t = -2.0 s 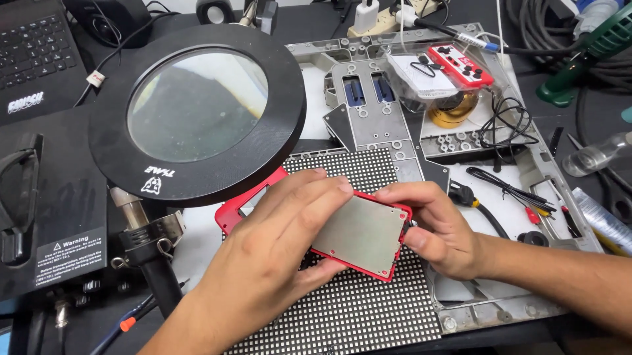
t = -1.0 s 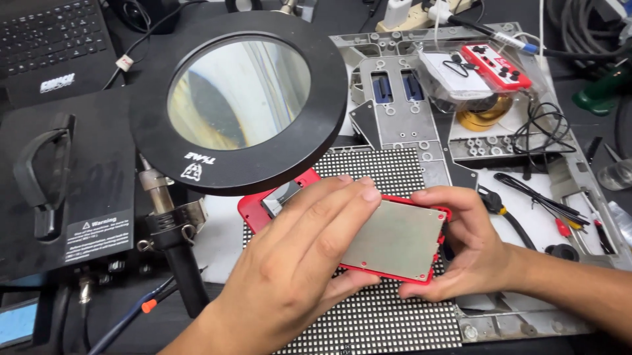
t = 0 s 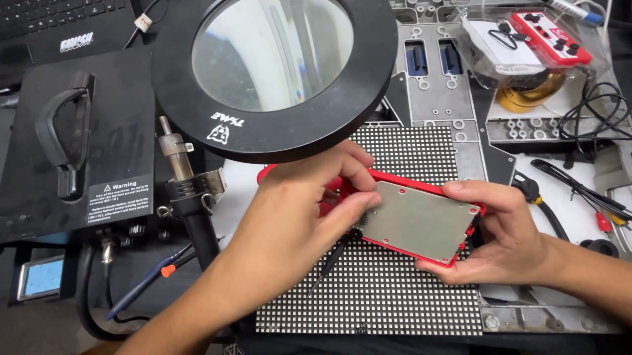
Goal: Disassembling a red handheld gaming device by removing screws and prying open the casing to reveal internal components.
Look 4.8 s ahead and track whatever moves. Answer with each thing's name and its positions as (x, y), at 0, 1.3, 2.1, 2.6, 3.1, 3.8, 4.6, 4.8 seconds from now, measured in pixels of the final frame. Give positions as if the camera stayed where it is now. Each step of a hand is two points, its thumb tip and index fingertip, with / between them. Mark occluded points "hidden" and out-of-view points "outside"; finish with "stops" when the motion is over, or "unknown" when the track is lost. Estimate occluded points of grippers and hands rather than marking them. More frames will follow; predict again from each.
red front casing shell: (405, 215) (411, 195) (393, 217) (392, 217) (391, 217) (389, 220) stops
grey-green circuit board with screen: (413, 219) (413, 196) (400, 216) (399, 215) (398, 215) (399, 222) stops
black precision screwdriver with purple cap: (330, 264) (351, 258) (355, 243) (359, 227) hidden hidden (346, 230) (340, 235)
small round speaker: hidden (363, 161) (343, 192) (342, 190) (341, 193) stops
left hand: (372, 198)/(361, 194) (340, 271)/(335, 266) (357, 243)/(366, 226) (373, 233)/(396, 226) (367, 232)/(393, 221) (372, 232)/(396, 207) (355, 229)/(384, 220) (348, 235)/(378, 225)
right hand: (422, 265)/(466, 186) (431, 244)/(455, 155) (424, 266)/(421, 172) (424, 264)/(422, 172) (424, 265)/(417, 172) (423, 265)/(416, 174) stops

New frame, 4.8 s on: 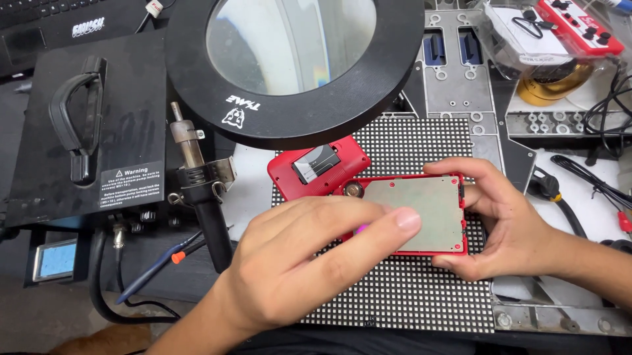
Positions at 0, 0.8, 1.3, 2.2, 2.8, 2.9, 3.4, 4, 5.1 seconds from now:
red front casing shell: (404, 216) (412, 197) (413, 196) (412, 198) (413, 197) (411, 197) (409, 201) (408, 203) (401, 206)
grey-green circuit board with screen: (411, 214) (414, 198) (414, 197) (415, 198) (416, 197) (414, 197) (412, 202) (410, 203) (406, 208)
black precision screwdriver with purple cap: (362, 229) (255, 258) (272, 257) (279, 313) (340, 250) (339, 251) (320, 274) stops
small round speaker: (353, 189) (361, 169) (362, 166) (362, 168) (364, 168) (363, 168) hidden hidden (351, 176)
left hand: (370, 229)/(403, 220) (275, 269)/(251, 251) (287, 249)/(277, 247) (310, 292)/(279, 285) (363, 281)/(316, 274) (362, 285)/(315, 268) (392, 258)/(368, 178) (388, 255)/(365, 181) (385, 197)/(363, 187)
right hand: (437, 264)/(431, 170) (440, 247)/(442, 154) (440, 246)/(444, 151) (442, 248)/(445, 152) (440, 247)/(445, 153) (439, 247)/(443, 154) (435, 251)/(443, 157) (432, 254)/(442, 160) (431, 256)/(438, 163)

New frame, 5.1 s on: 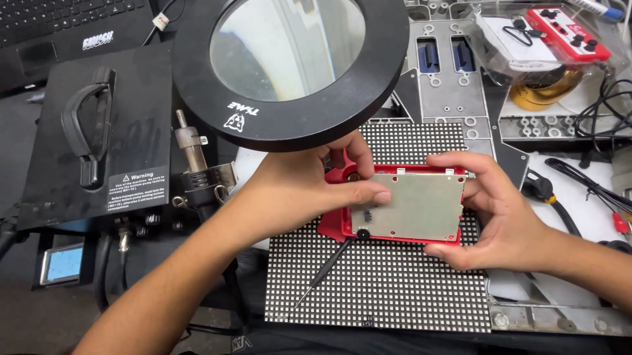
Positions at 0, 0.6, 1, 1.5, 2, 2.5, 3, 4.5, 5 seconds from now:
red front casing shell: (401, 205) (402, 210) (401, 218) (402, 217) (420, 213) (419, 215) (421, 216) (469, 224) (500, 262)
grey-green circuit board with screen: (406, 206) (410, 213) (413, 221) (425, 219) (450, 233) (446, 229) (456, 219) (497, 238) (535, 275)
left hand: (385, 195)/(363, 185) (394, 210)/(411, 184) (402, 208)/(425, 200) (407, 199)/(409, 201) (399, 205)/(407, 206) (399, 202)/(397, 200) (415, 188)/(414, 188) (461, 196)/(466, 194) (513, 232)/(514, 232)
right hand: (431, 254)/(436, 164) (431, 259)/(433, 171) (430, 265)/(431, 178) (432, 267)/(432, 179) (441, 263)/(441, 175) (445, 266)/(440, 177) (447, 270)/(439, 177) (485, 295)/(496, 179) (501, 328)/(533, 226)

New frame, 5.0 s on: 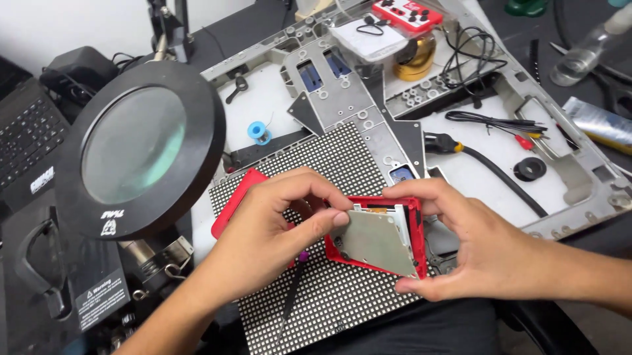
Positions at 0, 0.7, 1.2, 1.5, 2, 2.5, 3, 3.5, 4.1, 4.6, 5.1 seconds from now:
red front casing shell: (377, 235) (396, 232) (396, 236) (397, 238) (398, 233) (392, 238) (391, 239) (392, 231) (384, 246) (367, 245) (355, 243)
grey-green circuit board with screen: (373, 241) (398, 239) (405, 245) (403, 247) (404, 247) (398, 258) (399, 265) (383, 245) (368, 251) (354, 251) (350, 249)
small round speaker: hidden hidden hidden hidden hidden hidden hidden hidden (326, 260) (309, 268) (295, 265)
left hand: (344, 214)/(348, 213) (377, 232)/(373, 208) (386, 236)/(390, 215) (387, 241)/(394, 216) (384, 241)/(389, 221) (366, 244)/(381, 221) (365, 243)/(376, 233) (364, 231)/(372, 217) (359, 225)/(363, 224) (349, 228)/(353, 225) (342, 221)/(350, 221)
right hand: (402, 289)/(387, 194) (406, 287)/(408, 202) (405, 287)/(410, 208) (403, 289)/(408, 210) (400, 284)/(412, 212) (406, 284)/(409, 223) (406, 285)/(409, 230) (405, 287)/(410, 203) (421, 291)/(407, 196) (400, 284)/(372, 201) (391, 282)/(366, 200)

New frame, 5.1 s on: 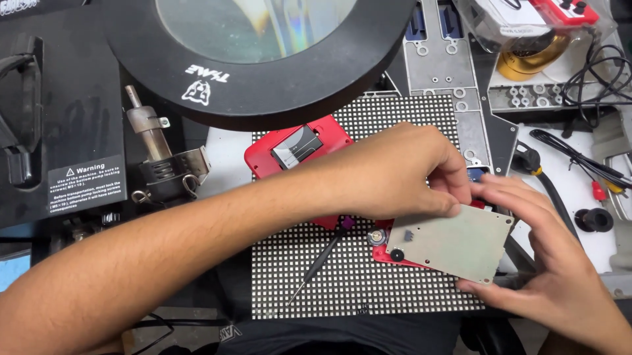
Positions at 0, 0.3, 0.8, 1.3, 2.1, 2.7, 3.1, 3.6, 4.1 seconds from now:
small round speaker: (376, 237) (371, 234) (371, 234) (371, 234) hidden hidden hidden hidden (396, 200)
left hand: (455, 209)/(461, 211) (452, 208)/(456, 209) (447, 208)/(453, 203) (426, 210)/(415, 196) (397, 211)/(389, 209) (366, 207)/(390, 216) (354, 202)/(384, 210) (349, 204)/(384, 207) (387, 278)/(407, 180)
right hand: (464, 291)/(485, 194) (456, 287)/(481, 213) (456, 283)/(477, 215) (462, 281)/(476, 219) (468, 282)/(482, 217) stops

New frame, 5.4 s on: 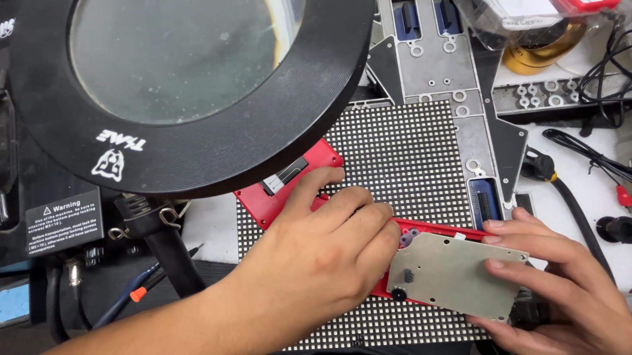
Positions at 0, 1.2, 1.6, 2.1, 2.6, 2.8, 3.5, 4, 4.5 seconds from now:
left hand: (374, 236)/(383, 230) (402, 252)/(384, 240) (394, 241)/(379, 249) (376, 225)/(375, 235) (394, 221)/(378, 219) (393, 222)/(375, 221) (386, 229)/(385, 225) (384, 221)/(384, 230) (384, 219)/(384, 233)

